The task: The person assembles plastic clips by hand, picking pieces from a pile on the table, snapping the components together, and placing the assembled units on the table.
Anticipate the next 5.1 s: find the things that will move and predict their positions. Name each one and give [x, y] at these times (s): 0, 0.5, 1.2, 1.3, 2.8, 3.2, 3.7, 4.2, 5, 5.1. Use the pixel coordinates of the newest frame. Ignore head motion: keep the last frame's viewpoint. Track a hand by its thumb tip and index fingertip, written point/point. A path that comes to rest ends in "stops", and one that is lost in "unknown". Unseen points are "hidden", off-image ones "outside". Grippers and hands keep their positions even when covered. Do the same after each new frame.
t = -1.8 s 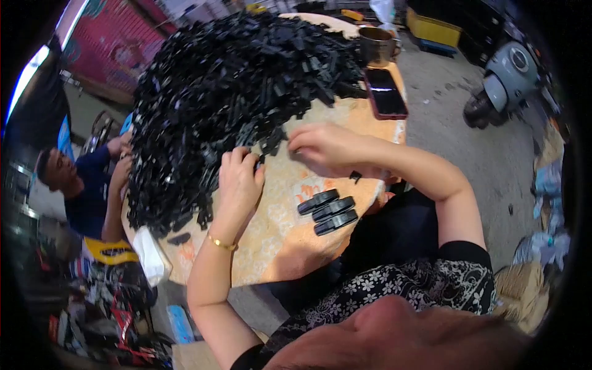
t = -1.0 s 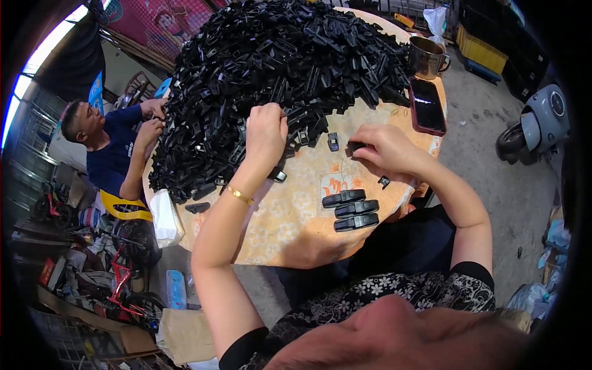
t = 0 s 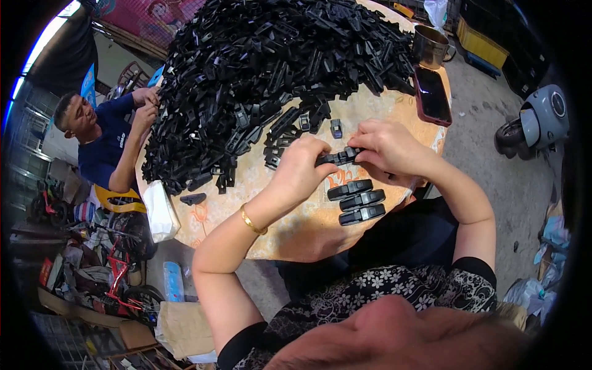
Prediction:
long black clip body: [333, 159] [345, 183] [346, 188] stops
long black clip body: hidden hidden [323, 149] [326, 155] [345, 200] stops
long black clip body: hidden hidden hidden hidden hidden [312, 135] [331, 160] [333, 161] [342, 179] [342, 179]
small black clip piece: [337, 129] [337, 129] [372, 141] [373, 141] hidden hidden hidden hidden hidden hidden
small black clip piece: hidden hidden hidden hidden [318, 125] [360, 139] [356, 145] [342, 158] hidden hidden
left hand: [331, 167]/[326, 156] [325, 165]/[321, 152] [319, 146]/[329, 134] [323, 151]/[336, 142] [264, 121]/[261, 117] [305, 142]/[303, 138] [324, 164]/[317, 156] [329, 167]/[322, 160] [254, 141]/[253, 135] [262, 137]/[259, 134]
right hand: [359, 160]/[352, 147] [352, 172]/[349, 160] [375, 147]/[367, 136] [379, 145]/[371, 134] [332, 125]/[321, 114] [355, 147]/[358, 139] [367, 154]/[354, 144] [353, 162]/[345, 148] [348, 119]/[337, 112] [355, 121]/[345, 115]

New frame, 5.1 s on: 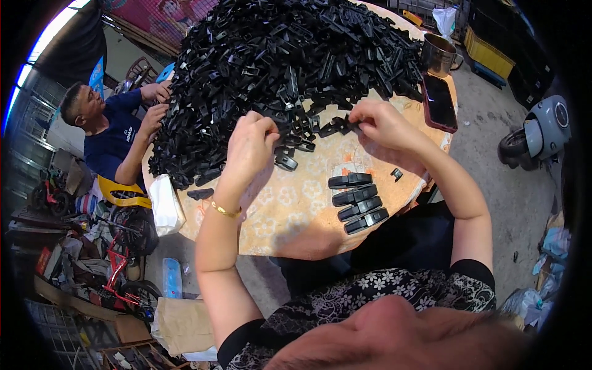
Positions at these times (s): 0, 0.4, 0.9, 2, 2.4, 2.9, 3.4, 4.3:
long black clip body: hidden [334, 151] [334, 154] [356, 180] stops
long black clip body: hidden hidden hidden hidden [308, 153] [334, 167] [339, 158] [346, 172]
small black clip piece: [352, 124] [358, 127] [352, 152] hidden hidden hidden hidden hidden
small black clip piece: hidden hidden hidden [340, 130] [353, 131] [369, 143] [362, 142] hidden
left hand: [272, 135]/[270, 132] [328, 152]/[325, 147] [331, 162]/[330, 148] [263, 144]/[261, 126] [306, 148]/[309, 142] [323, 168]/[340, 157] [334, 157]/[338, 142] [315, 162]/[315, 151]
right hand: [364, 124]/[354, 119] [363, 134]/[361, 124] [359, 160]/[352, 144] [359, 130]/[346, 117] [355, 137]/[346, 129] [366, 136]/[370, 125] [367, 150]/[362, 137] [347, 166]/[347, 158]

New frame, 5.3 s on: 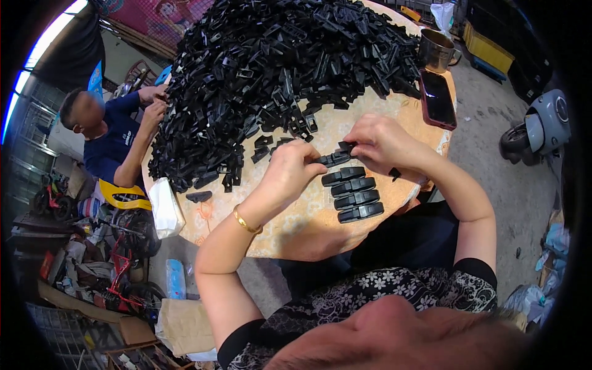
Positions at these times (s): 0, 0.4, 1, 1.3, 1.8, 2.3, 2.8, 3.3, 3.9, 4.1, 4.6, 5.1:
long black clip body: [331, 160] [331, 161] [353, 221] stops
long black clip body: hidden hidden hidden hidden [291, 132] [340, 171] [336, 171] [356, 208] stops
long black clip body: hidden hidden hidden hidden hidden [281, 130] [281, 130] [284, 128] [342, 168] [332, 155] [330, 148] [325, 153]
small black clip piece: hidden hidden hidden hidden [361, 146] [359, 149] [349, 166] hidden hidden hidden hidden hidden
small black clip piece: hidden hidden hidden hidden hidden hidden hidden [326, 147] [370, 145] [362, 165] [365, 162] [364, 154]
left hand: [321, 170]/[315, 163] [323, 168]/[319, 160] [251, 129]/[248, 126] [253, 130]/[251, 125] [286, 139]/[284, 121] [333, 178]/[333, 167] [340, 178]/[333, 172] [280, 133]/[273, 123] [338, 186]/[336, 171] [328, 175]/[329, 166] [334, 176]/[345, 155] [320, 157]/[323, 140]
right hand: [356, 152]/[350, 137] [355, 159]/[346, 149] [334, 151]/[327, 145] [325, 132]/[319, 127] [368, 152]/[358, 141] [365, 157]/[357, 144] [357, 175]/[352, 164] [336, 148]/[331, 139] [374, 149]/[370, 137] [369, 170]/[365, 158] [373, 169]/[370, 158] [372, 161]/[370, 149]

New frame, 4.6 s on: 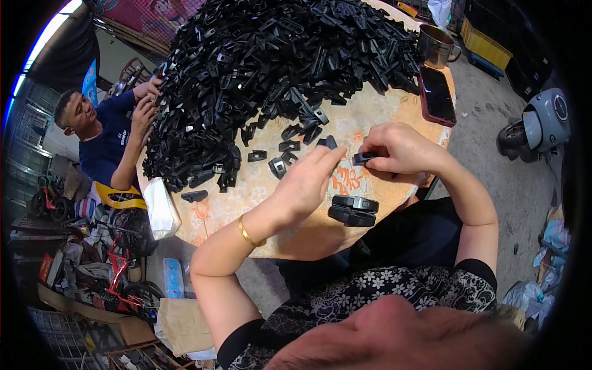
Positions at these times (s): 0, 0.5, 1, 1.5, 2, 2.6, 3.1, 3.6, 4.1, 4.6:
long black clip body: [328, 144] [323, 150] [338, 165] [349, 165] [349, 168] [361, 206] stops
left hand: [332, 173]/[344, 152] [317, 153]/[321, 136] [343, 172]/[334, 158] [336, 172]/[332, 165] [337, 173]/[335, 167] [215, 142]/[188, 133] [261, 119]/[233, 106] [319, 104]/[302, 85] [259, 125]/[255, 116] [266, 138]/[263, 129]
right hand: [372, 166]/[369, 155] [371, 158]/[369, 146] [367, 165]/[362, 152] [386, 167]/[381, 153] [373, 175]/[374, 163] [345, 193]/[337, 174] [316, 168]/[303, 153] [353, 142]/[344, 120] [352, 170]/[352, 156] [366, 171]/[355, 160]

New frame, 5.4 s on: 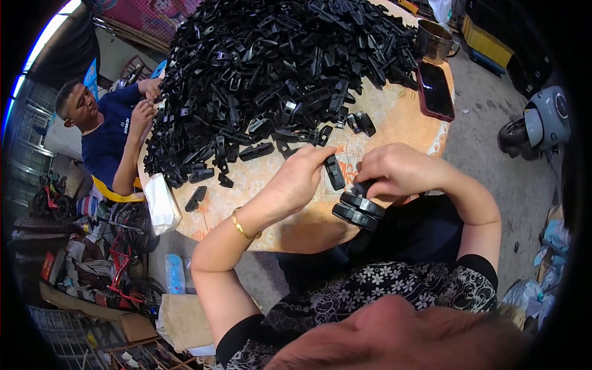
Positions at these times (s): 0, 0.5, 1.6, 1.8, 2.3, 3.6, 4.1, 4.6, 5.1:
long black clip body: [334, 172] [342, 171] [349, 195] stops
long black clip body: hidden hidden [338, 169] [335, 170] [342, 166] [356, 209] stops
small black clip piece: [361, 188] [357, 167] hidden hidden hidden hidden hidden hidden hidden
small black clip piece: hidden hidden [367, 145] [372, 146] [359, 158] hidden hidden hidden hidden
small black clip piece: hidden hidden hidden hidden hidden [352, 156] [361, 153] [365, 134] [362, 159]
left hand: [332, 167]/[335, 152] [335, 180]/[329, 170] [340, 182]/[337, 159] [336, 185]/[332, 159] [335, 173]/[332, 162] [262, 124]/[256, 122] [268, 130]/[260, 122] [302, 139]/[304, 131] [319, 160]/[316, 148]
right hand: [369, 196]/[360, 180] [367, 176]/[361, 161] [369, 152]/[358, 139] [376, 153]/[362, 140] [368, 166]/[362, 152] [357, 154]/[349, 150] [369, 163]/[363, 150] [371, 144]/[367, 129] [371, 165]/[366, 153]

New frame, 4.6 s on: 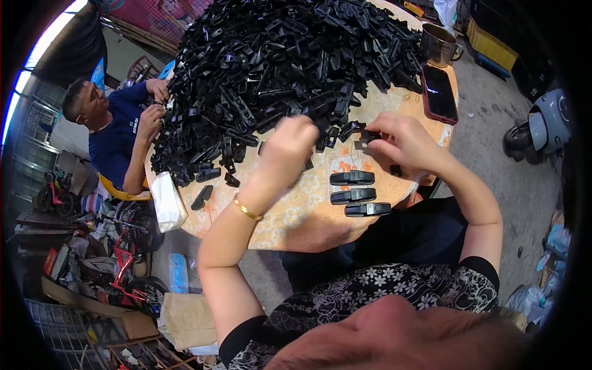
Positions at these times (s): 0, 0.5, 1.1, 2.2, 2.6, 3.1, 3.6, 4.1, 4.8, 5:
long black clip body: hidden [343, 151] [342, 173] [347, 174] [352, 189] stops
small black clip piece: [369, 137] [366, 161] [359, 163] [359, 173] hidden hidden hidden hidden hidden hidden
small black clip piece: hidden hidden hidden hidden [348, 128] [361, 138] [369, 148] [362, 164] [365, 165] hidden
left hand: [308, 140]/[310, 133] [324, 161]/[321, 149] [338, 181]/[344, 161] [349, 186]/[342, 176] [327, 114]/[324, 105] [338, 120]/[340, 110] [345, 177]/[345, 156] [344, 175]/[340, 169] [347, 177]/[342, 172] [353, 172]/[355, 158]
right hand: [375, 146]/[372, 132] [375, 167]/[370, 155] [372, 170]/[367, 157] [367, 184]/[359, 168] [359, 144]/[352, 133] [367, 140]/[365, 133] [378, 156]/[373, 142] [371, 172]/[367, 158] [371, 176]/[369, 161] [377, 177]/[376, 165]

